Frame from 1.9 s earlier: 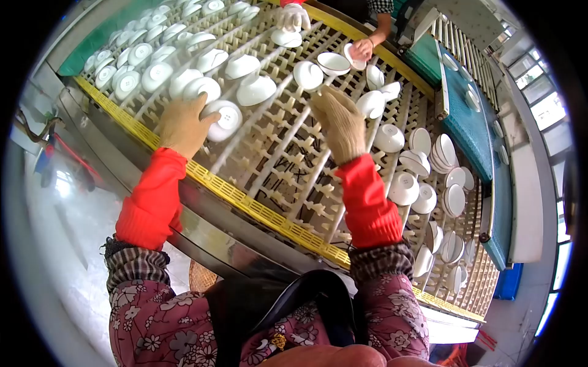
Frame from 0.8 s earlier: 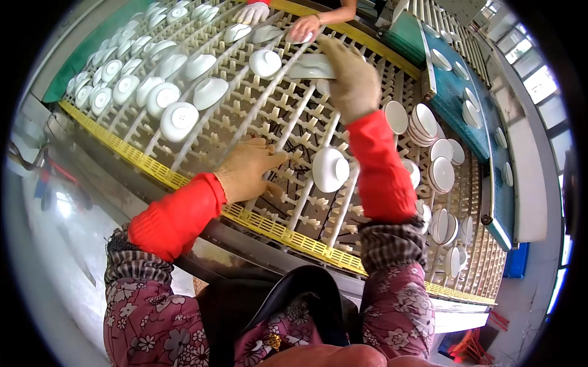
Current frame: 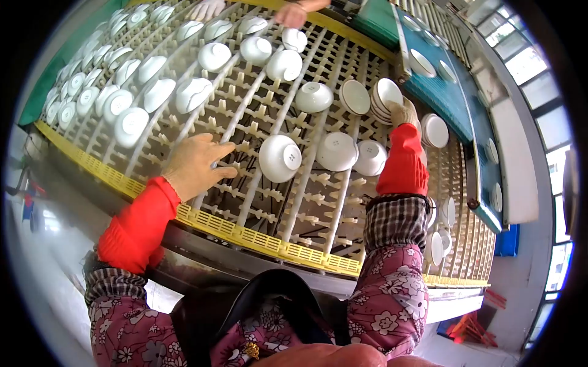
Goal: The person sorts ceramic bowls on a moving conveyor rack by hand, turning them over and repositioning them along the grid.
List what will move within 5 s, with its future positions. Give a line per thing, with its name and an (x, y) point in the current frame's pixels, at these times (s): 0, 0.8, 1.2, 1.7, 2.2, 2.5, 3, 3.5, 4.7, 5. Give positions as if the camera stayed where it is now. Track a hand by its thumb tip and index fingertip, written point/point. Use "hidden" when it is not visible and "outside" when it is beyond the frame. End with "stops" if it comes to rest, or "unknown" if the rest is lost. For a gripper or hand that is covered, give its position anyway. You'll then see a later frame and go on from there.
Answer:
brown-rimmed white bowl: (388, 95) (244, 123) (206, 118) (216, 109) (231, 83) (231, 83) (231, 83) (231, 83) hidden hidden
brown-rimmed white bowl: (384, 104) (261, 142) (216, 197) (216, 197) (216, 197) (216, 197) (216, 197) (216, 197) (429, 237) (425, 224)
brown-rimmed white bowl: (383, 110) (291, 152) (327, 195) (327, 195) (327, 195) (326, 189) (284, 86) (301, 119) stops
left hand: (229, 172)/(229, 145) (265, 198)/(281, 152) (286, 186)/(289, 132) (240, 135)/(222, 141) (208, 98)/(202, 117) (121, 105)/(119, 112) (198, 132)/(197, 119) (183, 118)/(171, 121) (294, 176)/(266, 166) (280, 184)/(259, 169)
right hand: (387, 100)/(395, 96) (276, 138)/(265, 110) (395, 150)/(405, 139) (379, 128)/(374, 116) (328, 131)/(321, 113) (321, 213)/(322, 200) (308, 119)/(309, 98) (394, 171)/(405, 161) (395, 222)/(405, 203) (396, 215)/(402, 208)

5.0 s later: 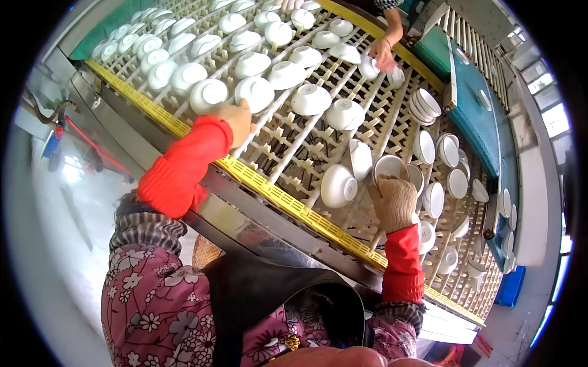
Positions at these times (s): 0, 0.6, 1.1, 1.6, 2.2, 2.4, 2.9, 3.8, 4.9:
white ceramic bowl: (254, 94) (254, 94) (254, 94) (254, 94) (254, 94) (254, 94) (263, 107) (279, 129) hidden
white ceramic bowl: (424, 147) (424, 147) (418, 147) (377, 84) (367, 94) (367, 94) (367, 94) (367, 94) hidden
dark chopstick: hidden hidden hidden (223, 99) (284, 115) hidden hidden hidden hidden
white ceramic bowl: hidden hidden (410, 190) (414, 189) (418, 188) (417, 188) (411, 184) (404, 129) (371, 135)
white ceramic bowl: hidden hidden hidden hidden hidden hidden hidden (261, 109) (327, 142)
white ceramic bowl: hidden hidden hidden hidden (441, 210) (441, 210) (441, 210) hidden (396, 154)
left hand: (251, 125)/(236, 109) (263, 140)/(246, 113) (261, 139)/(246, 117) (280, 107)/(276, 98) (305, 128)/(294, 111) (304, 118)/(278, 94) (385, 112)/(378, 78) (283, 151)/(297, 122) (330, 121)/(326, 109)
right hand: (373, 189)/(382, 184) (367, 88)/(377, 78) (407, 149)/(417, 151) (378, 93)/(381, 86) (405, 209)/(410, 201) (407, 206)/(410, 206) (403, 204)/(410, 200) (414, 150)/(421, 145) (424, 175)/(428, 165)

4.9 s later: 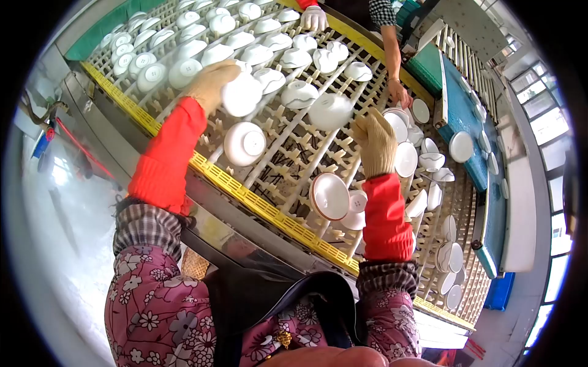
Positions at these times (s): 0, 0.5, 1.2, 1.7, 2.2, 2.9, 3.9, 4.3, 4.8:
red-rimmed white bowl: (329, 195) (331, 197) (390, 240) stops
stack of brown-rimmed bowls: (449, 257) (449, 257) (449, 257) (449, 257) (449, 257) (445, 255) (406, 253) (420, 220) (405, 181)
white ceramic bowl: hidden hidden (300, 157) (304, 157) (290, 159) (353, 209) (385, 237) (356, 215) (356, 215)
left hand: (238, 71)/(242, 66) (311, 215)/(322, 202) (239, 104)/(232, 94) (317, 179)/(319, 143) (255, 106)/(234, 82) (370, 226)/(379, 204) (390, 247)/(404, 231) (375, 207)/(377, 181) (374, 220)/(379, 214)
right hand: (360, 125)/(364, 114) (389, 161)/(398, 164) (366, 170)/(370, 159) (406, 195)/(427, 178) (405, 173)/(413, 157) (450, 255)/(453, 250) (416, 244)/(413, 229) (423, 203)/(435, 181) (409, 175)/(411, 164)

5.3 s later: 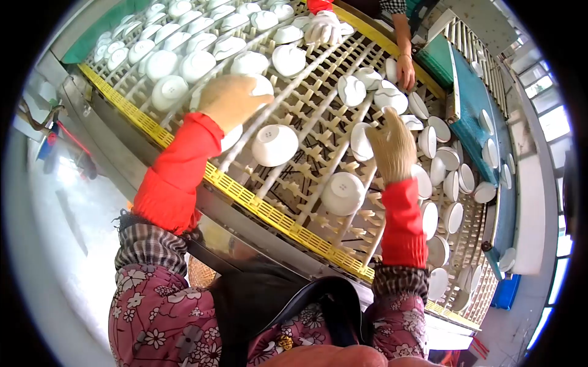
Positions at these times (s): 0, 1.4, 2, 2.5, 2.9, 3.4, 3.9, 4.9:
white ceramic bowl: (275, 145) (346, 194) (345, 193) (344, 190) (343, 193) (336, 181) (336, 181) hidden
white ceramic bowl: hidden (402, 148) (403, 149) (401, 147) (411, 159) (394, 146) hidden hidden
left hand: (268, 101)/(249, 96) (329, 213)/(349, 178) (348, 206)/(347, 180) (353, 202)/(343, 178) (371, 201)/(370, 172) (378, 178)/(374, 170) (397, 175)/(401, 160) (367, 222)/(366, 211)
right hand: (370, 126)/(384, 115) (390, 163)/(398, 151) (381, 162)/(387, 161) (388, 155)/(389, 156) (428, 170)/(447, 161) (434, 204)/(436, 201) (400, 167)/(400, 154) (429, 215)/(430, 206)

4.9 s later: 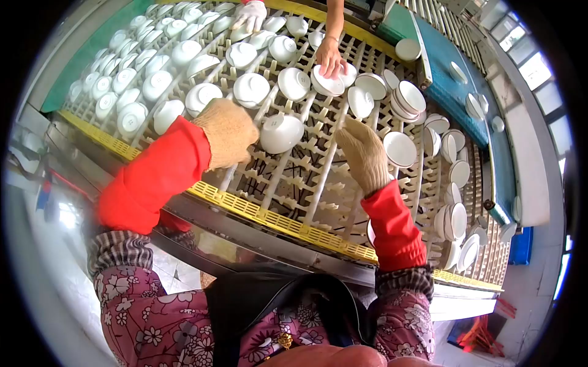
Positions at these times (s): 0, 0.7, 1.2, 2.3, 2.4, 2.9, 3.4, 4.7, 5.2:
white ceramic bowl: (399, 149) (400, 143) (332, 123) hidden hidden hidden hidden hidden hidden
brown-rimmed white bowl: hidden (387, 229) (387, 229) (319, 158) (266, 157) (291, 134) hidden hidden hidden
white ceramic bowl: hidden hidden hidden hidden (400, 225) (396, 232) (395, 188) hidden hidden
white ceramic bowl: hidden hidden hidden hidden hidden hidden hidden (441, 227) (429, 222)
left hand: (238, 154)/(234, 143) (323, 147)/(328, 136) (381, 185)/(390, 177) (198, 143)/(183, 123) (200, 142)/(182, 123) (307, 167)/(297, 117) (277, 88)/(271, 61) (436, 224)/(422, 216) (417, 237)/(412, 223)
right hand: (334, 136)/(341, 129) (402, 150)/(404, 137) (441, 186)/(453, 171) (324, 182)/(326, 150) (282, 193)/(277, 177) (384, 250)/(392, 223) (395, 205)/(405, 178) (449, 214)/(457, 194) (427, 167)/(436, 141)

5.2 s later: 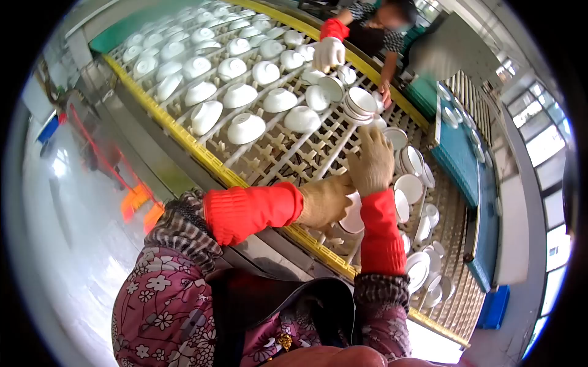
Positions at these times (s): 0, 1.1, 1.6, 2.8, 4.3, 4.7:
left hand: (335, 225)/(333, 209) (241, 114)/(226, 102) (199, 91)/(181, 81) (416, 186)/(408, 171) (408, 183)/(402, 174) (344, 144)/(346, 128)
right hand: (353, 152)/(362, 126) (328, 185)/(331, 172) (400, 252)/(410, 246) (421, 242)/(437, 246) (433, 257)/(440, 246) (424, 258)/(427, 253)

